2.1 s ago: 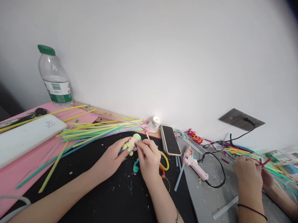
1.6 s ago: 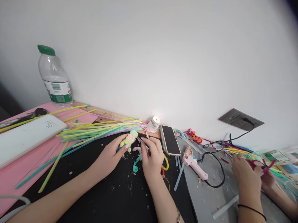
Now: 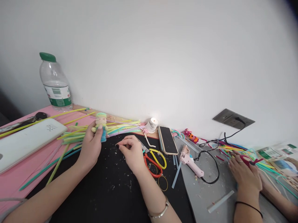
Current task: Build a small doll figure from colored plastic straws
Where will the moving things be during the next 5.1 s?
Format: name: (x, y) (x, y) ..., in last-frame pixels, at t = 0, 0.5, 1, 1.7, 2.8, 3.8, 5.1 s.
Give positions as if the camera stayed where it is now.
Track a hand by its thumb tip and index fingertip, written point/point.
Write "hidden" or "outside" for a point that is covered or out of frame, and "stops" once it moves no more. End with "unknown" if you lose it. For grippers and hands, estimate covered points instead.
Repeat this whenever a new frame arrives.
small green, yellow and blue doll: hidden (130, 148) (130, 149) (130, 149) (130, 148) (131, 145) (117, 137)
right hand: (120, 143)/(117, 143) (143, 145)/(138, 144) (142, 147)/(136, 143) (178, 149)/(175, 148) (141, 147)/(136, 145) (140, 147)/(135, 147) (133, 155)/(129, 157)

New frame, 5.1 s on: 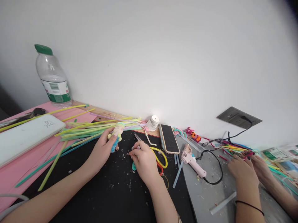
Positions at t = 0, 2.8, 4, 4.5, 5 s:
small green, yellow and blue doll: (116, 135) (129, 144) (118, 136) (115, 132) (114, 130)
pink hot glue gun: (191, 160) hidden (180, 151) (189, 158) (188, 160)
left hand: (119, 132)/(119, 129) (131, 145)/(132, 136) (121, 135)/(122, 128) (119, 132)/(121, 127) (117, 131)/(119, 128)

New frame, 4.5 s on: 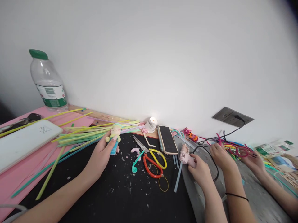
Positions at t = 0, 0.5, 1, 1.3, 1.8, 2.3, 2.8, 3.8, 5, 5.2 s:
small green, yellow and blue doll: (115, 136) (113, 134) (115, 136) (115, 136) (115, 136) (115, 136) (115, 137) (115, 137) (119, 138) (124, 141)
left hand: (118, 135)/(120, 130) (116, 134)/(118, 131) (117, 135)/(119, 129) (117, 135)/(119, 129) (117, 135)/(119, 130) (117, 136)/(120, 131) (117, 135)/(120, 131) (117, 136)/(120, 131) (121, 138)/(121, 131) (126, 143)/(126, 135)
right hand: (192, 166)/(190, 156) (143, 153)/(137, 154) (131, 155)/(127, 156) (130, 156)/(127, 157) (131, 155)/(127, 157) (133, 155)/(128, 156) (133, 155)/(128, 157) (133, 155)/(128, 156) (134, 152)/(130, 153) (137, 149)/(133, 150)

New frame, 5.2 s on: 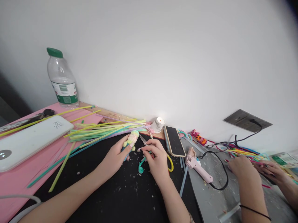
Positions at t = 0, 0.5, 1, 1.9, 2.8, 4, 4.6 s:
small green, yellow and blue doll: (131, 141) (136, 146) stops
left hand: (134, 142)/(134, 134) (137, 149)/(138, 139) (138, 150)/(139, 140) (138, 149)/(139, 139) (139, 150)/(139, 141) (138, 149)/(138, 140) (137, 148)/(138, 139)

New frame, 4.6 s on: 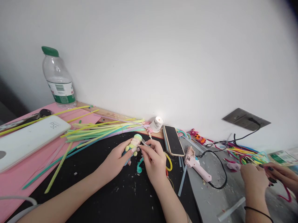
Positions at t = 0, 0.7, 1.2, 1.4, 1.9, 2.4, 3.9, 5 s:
small green, yellow and blue doll: (134, 145) (133, 146) (133, 147) (133, 146) (132, 144) (130, 141) (131, 142) (129, 140)
left hand: (135, 147)/(137, 138) (136, 147)/(138, 139) (136, 147)/(138, 139) (136, 147)/(137, 139) (134, 145)/(136, 137) (131, 140)/(131, 131) (133, 140)/(134, 135) (132, 141)/(131, 133)
right hand: (145, 149)/(139, 146) (144, 150)/(138, 146) (144, 150)/(137, 145) (145, 150)/(138, 144) (144, 152)/(139, 141) (151, 148)/(153, 135) (154, 147)/(145, 140) (150, 147)/(149, 144)

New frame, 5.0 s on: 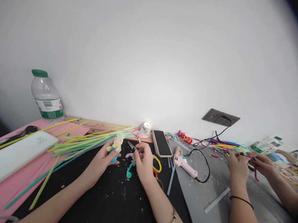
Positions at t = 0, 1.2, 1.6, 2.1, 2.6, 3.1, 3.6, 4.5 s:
small green, yellow and blue doll: (116, 146) (109, 143) (114, 147) (118, 153) (118, 156) (103, 148) (108, 150) (116, 148)
small pale pink fuzzy piece: (129, 155) (129, 155) (131, 149) (133, 146) (135, 145) (140, 144) (133, 150) (133, 150)
left hand: (120, 146)/(119, 139) (117, 144)/(116, 140) (121, 147)/(120, 143) (123, 151)/(124, 145) (124, 152)/(125, 141) (107, 138)/(105, 138) (114, 142)/(114, 140) (121, 150)/(121, 139)
right hand: (137, 151)/(137, 148) (141, 148)/(137, 146) (136, 153)/(130, 150) (135, 148)/(135, 145) (139, 147)/(139, 144) (145, 144)/(144, 143) (139, 148)/(137, 149) (182, 166)/(183, 157)

